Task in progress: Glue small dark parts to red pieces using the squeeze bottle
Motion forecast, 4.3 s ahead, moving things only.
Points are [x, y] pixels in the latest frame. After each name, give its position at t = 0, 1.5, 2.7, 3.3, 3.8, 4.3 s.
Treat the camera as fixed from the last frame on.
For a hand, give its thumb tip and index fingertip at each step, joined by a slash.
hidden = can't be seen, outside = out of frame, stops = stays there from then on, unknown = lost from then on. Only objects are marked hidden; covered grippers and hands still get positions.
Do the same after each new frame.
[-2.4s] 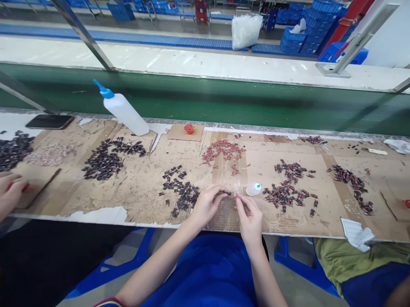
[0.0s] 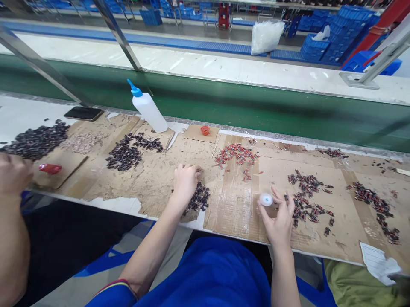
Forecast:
small dark part: hidden [236, 197] [237, 197] [235, 198] [242, 203] [238, 199]
left hand: [198, 172]/[202, 173] [231, 201]/[236, 196] [233, 202]/[237, 197] [217, 167]/[219, 170] [236, 201]/[242, 198] [233, 198]/[236, 200]
right hand: [259, 203]/[267, 199] [256, 196]/[256, 204] [267, 199]/[272, 200] [256, 206]/[273, 204] [247, 206]/[245, 203] [241, 201]/[239, 201]

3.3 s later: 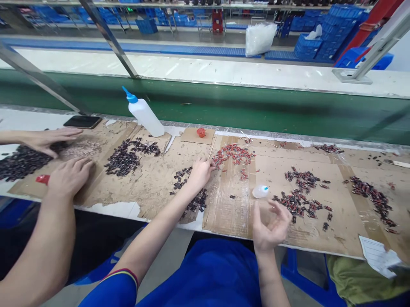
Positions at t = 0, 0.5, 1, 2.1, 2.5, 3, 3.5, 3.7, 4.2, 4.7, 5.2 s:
small squeeze bottle with blue tip: [260, 192] [260, 192] [260, 192] [260, 192] [260, 192] [262, 193] [269, 201] [266, 204] [256, 200] [250, 200] [252, 200]
small dark part: [232, 196] [239, 201] [234, 197] [234, 198] hidden hidden hidden hidden hidden hidden hidden
small dark part: hidden hidden hidden hidden hidden hidden [215, 189] [231, 195] stops
left hand: [214, 167]/[216, 170] [234, 199]/[239, 197] [230, 197]/[233, 199] [234, 203]/[233, 197] [211, 188]/[218, 188] [204, 188]/[207, 193] [211, 187]/[213, 191] [226, 193]/[230, 194] [228, 197]/[231, 193] stops
right hand: [253, 203]/[269, 201] [244, 204]/[242, 201] [238, 199]/[236, 199] [237, 205]/[235, 200] [276, 208]/[279, 203] [254, 195]/[262, 190] [267, 198]/[266, 196] [267, 199]/[270, 202] [254, 195]/[252, 201] [246, 195]/[246, 201] [249, 195]/[247, 201]

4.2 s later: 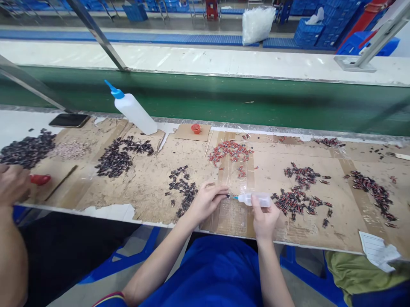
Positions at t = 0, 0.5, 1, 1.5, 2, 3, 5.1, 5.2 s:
small dark part: [228, 195] [228, 196] [228, 196] [228, 196] [226, 196] [227, 197] [214, 254] [225, 255]
small red piece: hidden hidden hidden hidden hidden [230, 198] [217, 256] [229, 256]
left hand: [225, 196]/[229, 191] [226, 196]/[228, 191] [226, 195]/[228, 192] [226, 196]/[228, 193] [218, 168]/[219, 169] [224, 196]/[227, 197] [209, 264]/[215, 247] [217, 266]/[225, 251]
right hand: [253, 195]/[251, 200] [244, 194]/[244, 200] [247, 194]/[246, 200] [252, 195]/[252, 196] [247, 193]/[268, 187] [233, 202]/[231, 199] unknown

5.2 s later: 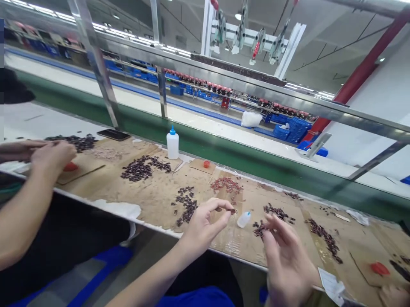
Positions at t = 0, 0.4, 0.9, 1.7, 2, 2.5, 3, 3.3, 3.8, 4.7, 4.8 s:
small squeeze bottle with blue tip: [244, 219] [244, 219] [244, 219] [258, 214] [258, 221] [245, 219] [243, 221] [244, 224] [244, 223] [227, 204] [225, 203]
small dark part: [232, 211] [240, 203] hidden hidden hidden hidden hidden hidden hidden hidden hidden
small red piece: [234, 211] [242, 202] hidden hidden hidden hidden hidden hidden hidden hidden hidden
small dark part: hidden hidden hidden hidden [226, 221] [226, 219] [225, 219] [225, 219] [225, 219] [212, 214] [212, 214]
left hand: [229, 213]/[231, 211] [238, 205]/[242, 205] [191, 193]/[198, 194] [222, 214]/[228, 218] [221, 221]/[227, 221] [222, 220]/[225, 217] [222, 219]/[225, 217] [222, 219]/[225, 218] [222, 220]/[224, 218] [208, 214]/[215, 215] [208, 214]/[215, 216]
right hand: [254, 213]/[255, 199] [243, 206]/[239, 201] [271, 219]/[272, 218] [255, 218]/[255, 219] [265, 219]/[256, 219] [244, 215]/[241, 222] [242, 218]/[240, 222] [244, 225]/[242, 221] [242, 224]/[242, 220] [223, 206]/[229, 203] [222, 207]/[228, 203]

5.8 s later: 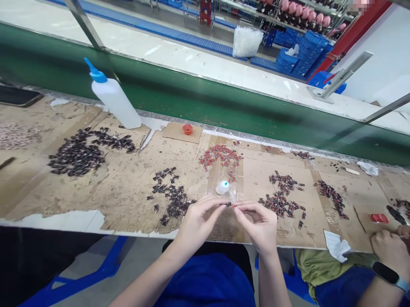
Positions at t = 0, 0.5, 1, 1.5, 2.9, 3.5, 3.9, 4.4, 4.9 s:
small squeeze bottle with blue tip: [222, 187] [222, 187] [222, 187] [222, 187] [249, 205] [244, 206] [245, 207] [245, 206] [252, 190]
small dark part: [229, 204] [232, 209] [234, 212] [239, 214] hidden hidden hidden hidden hidden
small red piece: [234, 205] [234, 209] [236, 212] [241, 214] hidden hidden hidden hidden hidden
left hand: [224, 206]/[231, 205] [228, 210]/[234, 211] [231, 214]/[235, 213] [237, 217]/[240, 207] [216, 208]/[222, 205] [217, 207]/[221, 204] [217, 207]/[221, 204] [217, 206]/[221, 204] [222, 189]/[225, 189]
right hand: [234, 208]/[234, 211] [235, 212]/[233, 211] [238, 215]/[234, 214] [241, 217]/[241, 208] [247, 204]/[247, 206] [242, 203]/[242, 208] [243, 203]/[243, 207] [245, 202]/[244, 206] [244, 193]/[259, 189]

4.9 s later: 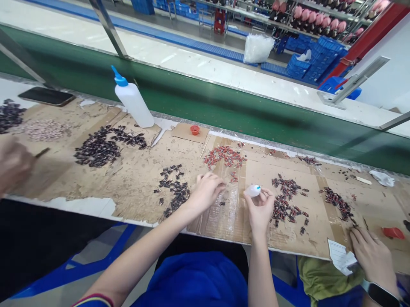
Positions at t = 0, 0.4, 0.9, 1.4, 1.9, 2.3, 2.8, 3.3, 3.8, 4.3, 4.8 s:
small squeeze bottle with blue tip: [253, 191] [252, 192] [252, 192] [252, 192] [252, 192] [252, 192] [252, 192] [252, 192] [263, 205] [249, 207] [243, 206]
small dark part: [222, 203] [222, 203] [228, 204] [226, 204] [226, 207] [226, 208] [241, 209] hidden hidden hidden hidden
small red piece: hidden hidden [231, 203] [228, 204] [228, 206] [228, 207] [243, 209] hidden hidden hidden hidden
left hand: [224, 189]/[227, 188] [231, 181]/[232, 183] [224, 204]/[226, 205] [221, 204]/[225, 205] [223, 208]/[229, 209] [224, 210]/[228, 210] [230, 210]/[233, 202] [199, 196]/[202, 200] [224, 206]/[228, 208] [218, 204]/[223, 203] [218, 204]/[222, 202]
right hand: [245, 193]/[261, 191] [247, 204]/[263, 200] [233, 205]/[231, 202] [229, 206]/[227, 205] [228, 209]/[225, 207] [229, 211]/[226, 208] [245, 212]/[244, 210] [245, 198]/[255, 191] [259, 207]/[261, 203] [247, 204]/[245, 207] [239, 203]/[238, 208]

